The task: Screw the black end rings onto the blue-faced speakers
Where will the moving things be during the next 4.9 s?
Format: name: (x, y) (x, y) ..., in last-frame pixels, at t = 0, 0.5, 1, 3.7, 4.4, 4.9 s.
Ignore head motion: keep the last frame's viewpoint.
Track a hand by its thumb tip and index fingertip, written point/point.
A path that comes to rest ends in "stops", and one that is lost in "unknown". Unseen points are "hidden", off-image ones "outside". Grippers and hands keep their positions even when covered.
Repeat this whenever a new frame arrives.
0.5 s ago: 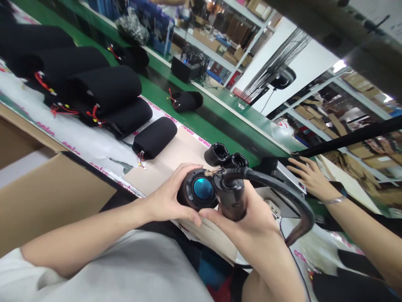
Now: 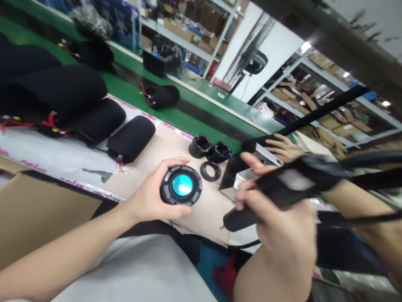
black corded electric screwdriver: (283, 189) (397, 194) (350, 183) (363, 193) outside outside
black blue-faced speaker: (181, 186) (219, 191) (223, 193) (225, 193) stops
black end ring: (182, 185) (219, 190) (223, 192) (225, 192) stops
left hand: (191, 211)/(185, 163) (226, 206)/(223, 171) (230, 210)/(228, 172) (232, 209)/(229, 176) (237, 214)/(227, 177) (238, 216)/(230, 178)
right hand: (241, 181)/(255, 173) outside/(340, 173) (374, 183)/(311, 174) (384, 174)/(325, 173) unknown

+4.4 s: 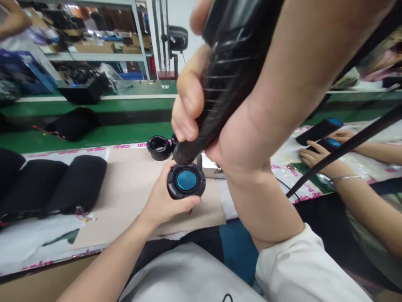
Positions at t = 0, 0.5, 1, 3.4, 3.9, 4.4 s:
black corded electric screwdriver: (226, 71) (235, 75) (243, 78) hidden hidden (150, 114)
black blue-faced speaker: (186, 181) (186, 182) (186, 182) hidden hidden (196, 211)

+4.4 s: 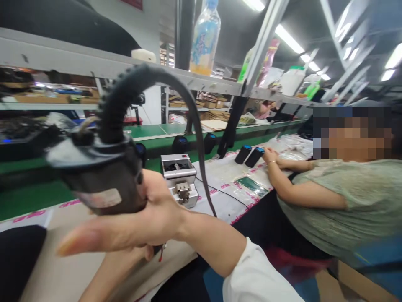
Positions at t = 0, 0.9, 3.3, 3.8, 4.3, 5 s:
black corded electric screwdriver: (104, 174) (220, 205) (181, 221) (168, 219) (157, 230) (163, 231)
black blue-faced speaker: (157, 249) (54, 181) (46, 186) stops
black blue-faced speaker: hidden (132, 156) (67, 258) (88, 259) (94, 263) (90, 266)
black end ring: hidden (151, 238) (151, 238) (151, 238) (153, 240) (158, 231)
left hand: (153, 231)/(148, 219) (82, 170)/(58, 159) (93, 266)/(53, 229) (108, 273)/(76, 230) (112, 283)/(82, 236) (113, 278)/(85, 235)
right hand: (43, 259)/(91, 213) (213, 197)/(211, 205) (168, 234)/(169, 217) (168, 234)/(162, 219) (171, 232)/(157, 227) (174, 231)/(163, 226)

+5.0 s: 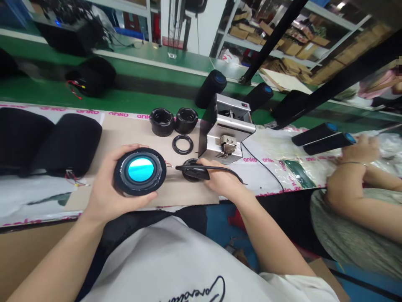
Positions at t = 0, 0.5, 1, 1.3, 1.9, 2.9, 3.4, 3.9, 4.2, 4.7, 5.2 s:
black corded electric screwdriver: (195, 172) (192, 171) (224, 156) (189, 163) (187, 152) (185, 152) (188, 158) (186, 155) (291, 132) (366, 93) (310, 95)
black blue-faced speaker: (140, 172) (141, 170) (153, 168) (153, 167) (153, 168) (148, 168) (150, 169) (149, 168) (152, 165) (203, 162) (203, 163)
black end ring: (191, 170) (187, 171) (175, 150) (150, 166) (152, 165) (151, 166) (151, 166) (150, 166) (152, 164) (203, 161) (203, 163)
left hand: (158, 189)/(139, 145) (159, 187)/(138, 144) (169, 191)/(152, 142) (169, 194)/(148, 134) (170, 195)/(146, 130) (171, 200)/(147, 141) (169, 199)/(148, 141) (172, 198)/(148, 143) (167, 184)/(144, 145) (213, 182)/(203, 141) (213, 182)/(204, 143)
right hand: (206, 177)/(196, 168) (202, 177)/(194, 169) (191, 171)/(197, 153) (172, 178)/(166, 157) (164, 182)/(165, 146) (167, 178)/(169, 153) (167, 180)/(176, 163) (164, 178)/(167, 154) (305, 102)/(294, 101) (397, 47)/(302, 97) (339, 60)/(269, 96)

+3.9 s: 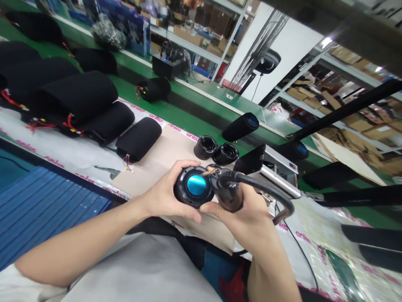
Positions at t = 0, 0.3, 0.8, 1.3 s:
black corded electric screwdriver: (229, 190) (365, 230) outside (392, 199)
black blue-faced speaker: (194, 186) (193, 183) (237, 203) (237, 204)
black end ring: (196, 185) (194, 182) (237, 202) (238, 204)
left hand: (205, 224)/(201, 165) (199, 206)/(194, 163) (241, 228)/(243, 183) (241, 229)/(245, 185)
right hand: (201, 201)/(209, 180) (391, 211)/(372, 200) outside/(379, 196) outside/(333, 175)

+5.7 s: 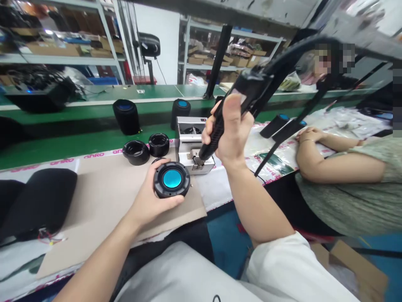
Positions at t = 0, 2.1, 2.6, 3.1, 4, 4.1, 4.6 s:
black corded electric screwdriver: (227, 113) hidden (238, 176) (230, 182) (161, 162) (156, 161) (167, 180)
black blue-faced speaker: (171, 180) (172, 189) (48, 123) (67, 113) stops
black blue-faced speaker: (127, 117) (127, 117) (127, 117) (108, 107) (93, 196) (99, 198) (116, 201)
black end ring: (171, 179) (175, 188) (69, 118) hidden hidden hidden hidden
black end ring: hidden (162, 166) (162, 166) (162, 166) (159, 168) (159, 168) (164, 186)
left hand: (184, 195)/(167, 161) (185, 216)/(165, 171) (83, 123)/(62, 120) (115, 113)/(90, 90) (124, 205)/(73, 170) (129, 208)/(82, 175) (132, 213)/(104, 182)

